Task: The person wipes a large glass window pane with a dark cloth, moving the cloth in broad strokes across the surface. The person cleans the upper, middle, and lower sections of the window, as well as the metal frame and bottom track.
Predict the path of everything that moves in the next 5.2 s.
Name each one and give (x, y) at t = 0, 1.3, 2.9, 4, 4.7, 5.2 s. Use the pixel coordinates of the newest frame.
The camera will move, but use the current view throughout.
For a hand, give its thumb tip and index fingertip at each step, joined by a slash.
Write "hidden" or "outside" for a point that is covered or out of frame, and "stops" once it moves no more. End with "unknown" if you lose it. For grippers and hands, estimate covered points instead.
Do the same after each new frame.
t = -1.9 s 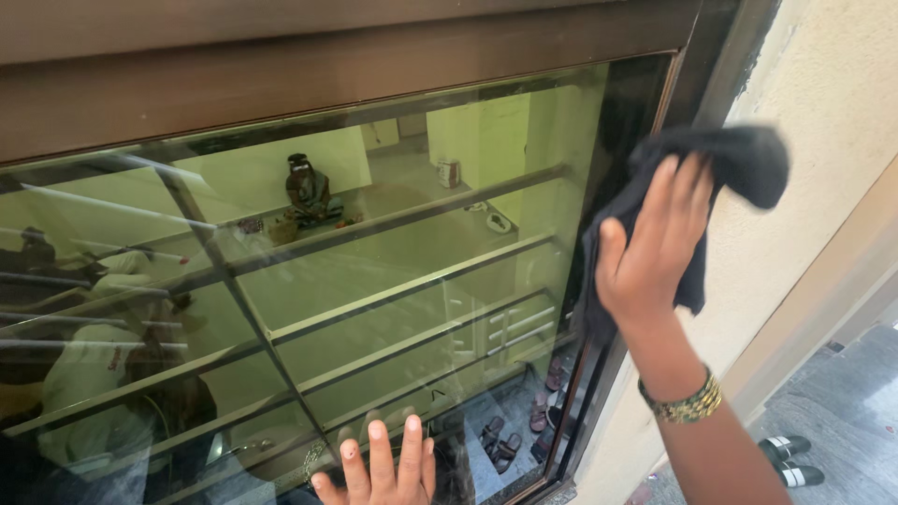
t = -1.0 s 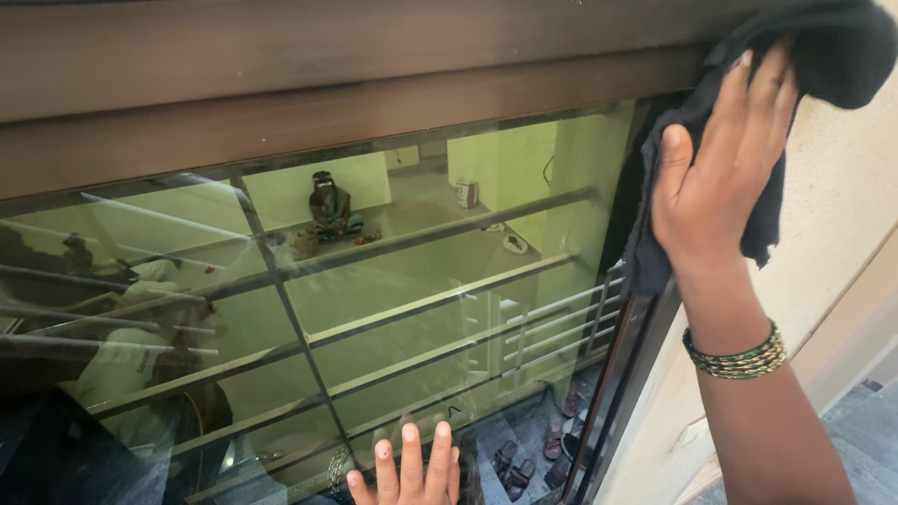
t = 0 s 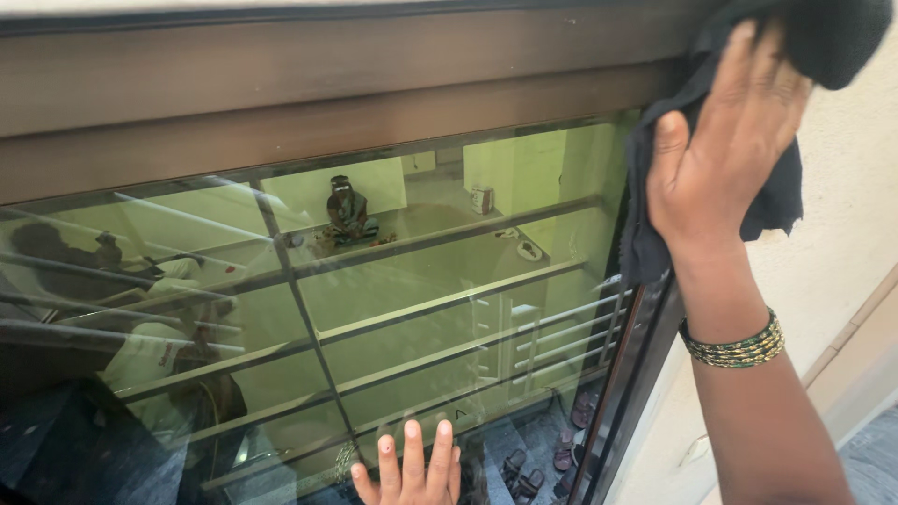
dark cleaning cloth: (744, 112) (679, 143) hidden (17, 208) outside outside
left hand: (456, 447)/(444, 423) (431, 459)/(424, 430) (361, 494)/(322, 471) (349, 504)/(296, 483) outside/(286, 488) outside/(291, 486)
right hand: (670, 115)/(746, 34) (611, 152)/(674, 85) unknown

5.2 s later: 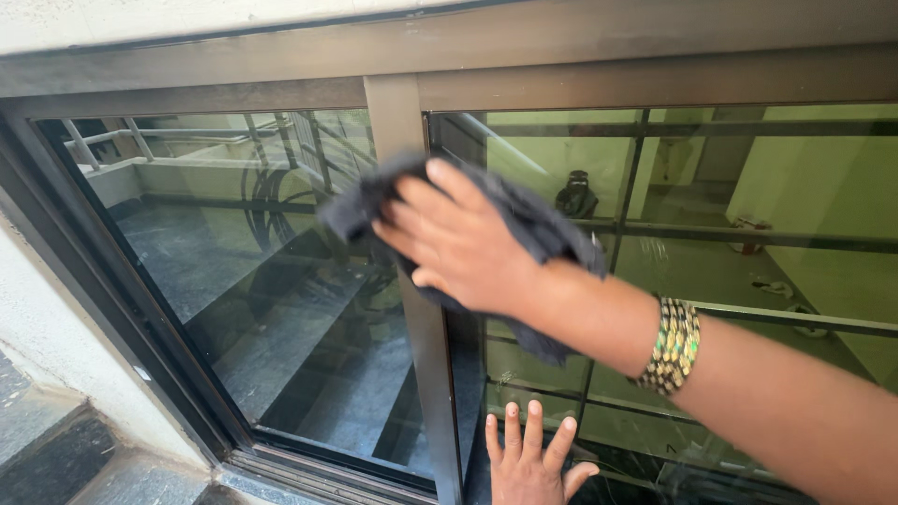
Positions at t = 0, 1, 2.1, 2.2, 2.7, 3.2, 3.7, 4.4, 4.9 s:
dark cleaning cloth: (470, 231) (628, 175) (701, 167) (720, 169) (501, 170) (637, 170) (818, 178) outside outside
right hand: (409, 283)/(380, 219) (509, 218)/(518, 129) (569, 211)/(589, 122) (581, 208)/(603, 120) (423, 219)/(419, 127) (546, 220)/(557, 131) (654, 225)/(697, 128) outside outside

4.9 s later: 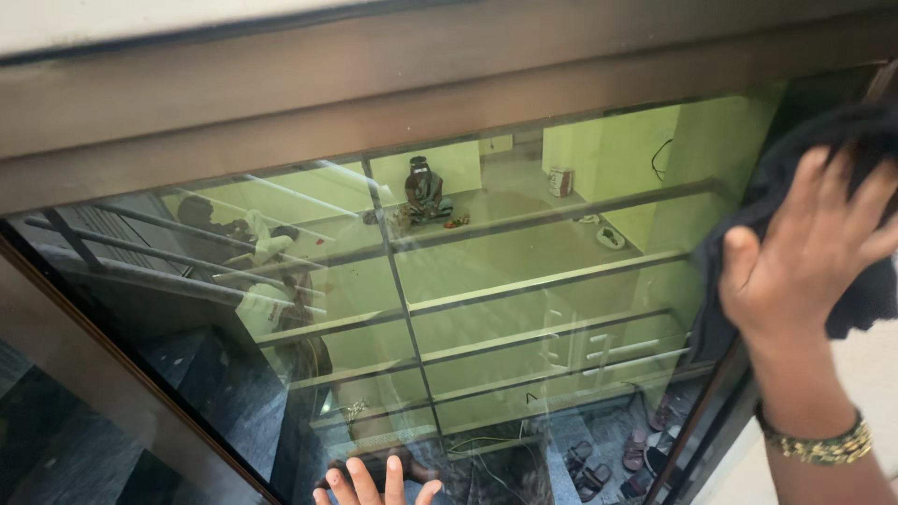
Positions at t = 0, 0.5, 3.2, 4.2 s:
dark cleaning cloth: (800, 217) (772, 308) hidden (331, 254)
left hand: (437, 486)/(392, 455) (438, 487)/(393, 457) (416, 503)/(356, 474) outside/(357, 483)
right hand: (737, 228)/(818, 157) (698, 312)/(760, 261) unknown

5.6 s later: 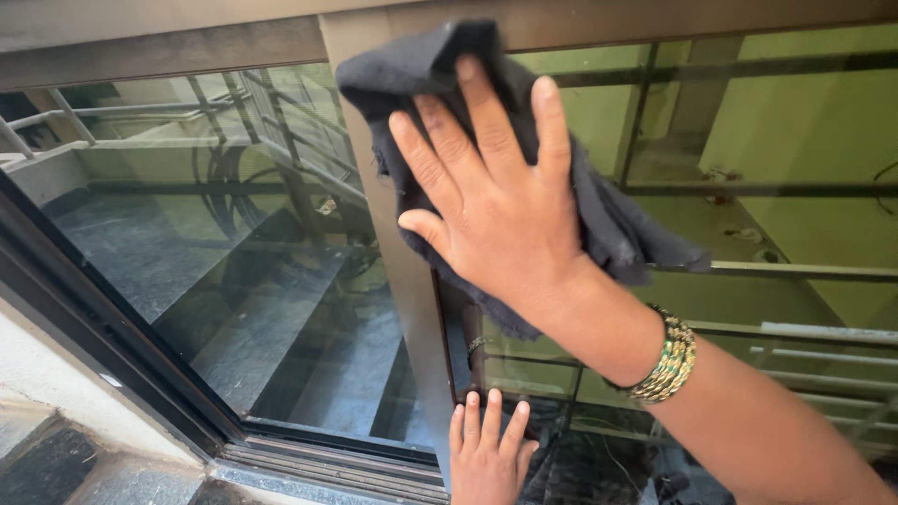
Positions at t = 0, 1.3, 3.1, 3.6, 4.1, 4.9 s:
dark cleaning cloth: (498, 175) (706, 396) outside (853, 487) outside outside
left hand: (533, 445)/(523, 405) (519, 445)/(472, 401) unknown
right hand: (409, 228)/(408, 130) (622, 393)/(655, 364) (875, 399)/outside (781, 480)/(846, 465) outside outside

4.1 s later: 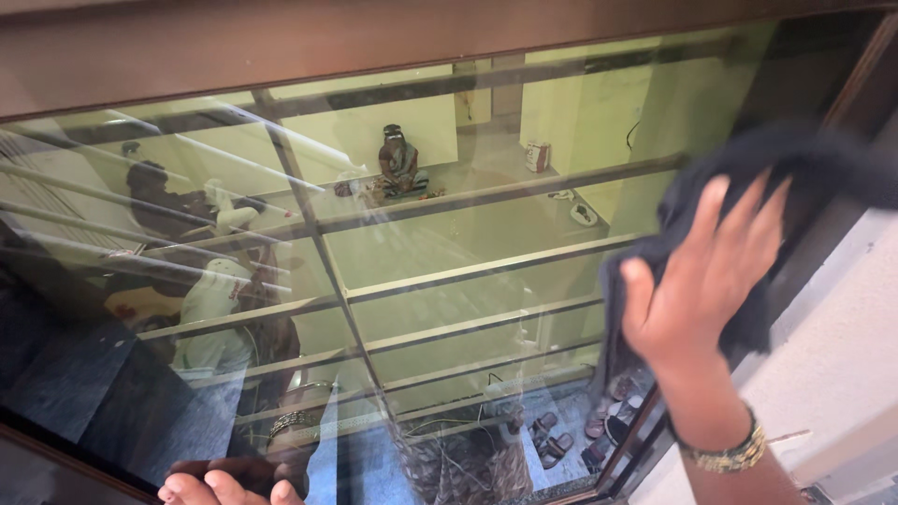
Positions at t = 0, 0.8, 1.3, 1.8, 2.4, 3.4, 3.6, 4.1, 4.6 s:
dark cleaning cloth: (730, 238) (666, 342) (768, 137) (471, 325) (607, 355) (583, 356) (648, 358) (485, 405) (381, 372)
left hand: (229, 466)/(214, 479) (284, 474)/(229, 470) (286, 483)/(217, 470) (286, 478)/(214, 462) (280, 479)/(211, 466) (275, 481)/(205, 470) (276, 480)/(207, 467) (281, 481)/(216, 468) (278, 491)/(222, 474)
right hand: (633, 257)/(721, 183) (595, 352)/(653, 304) (667, 155)/(787, 55) (396, 358)/(402, 292) (536, 374)/(571, 329) (506, 373)/(547, 326) (586, 351)/(649, 308) (418, 419)/(441, 379) (309, 400)/(329, 345)

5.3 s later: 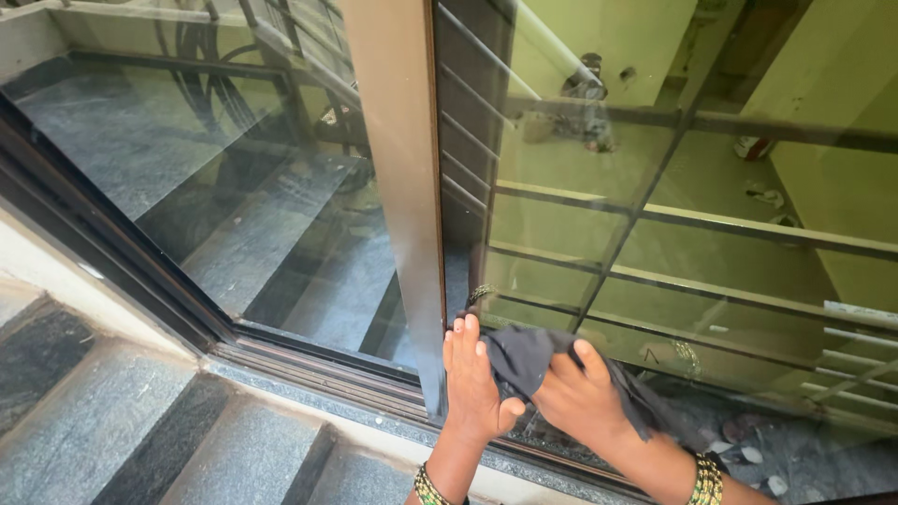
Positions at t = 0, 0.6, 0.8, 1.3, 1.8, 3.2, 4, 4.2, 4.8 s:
dark cleaning cloth: (561, 372) (583, 206) (500, 310) (465, 188) (468, 273) (436, 392) (456, 424) (474, 429) (489, 438)
left hand: (520, 403)/(476, 339) (504, 409)/(458, 346) (484, 414)/(425, 367) (474, 400)/(421, 345) (395, 397)/(375, 330) (466, 393)/(428, 393) (449, 406)/(441, 417) (455, 408)/(461, 418) (468, 434)/(498, 428)
right hand: (529, 369)/(521, 348) (501, 244)/(507, 177) (455, 321)/(435, 295) (407, 240)/(382, 172) (421, 310)/(404, 276) (661, 377)/(687, 345) (670, 382)/(690, 353) (664, 379)/(683, 348) (511, 472)/(489, 451)

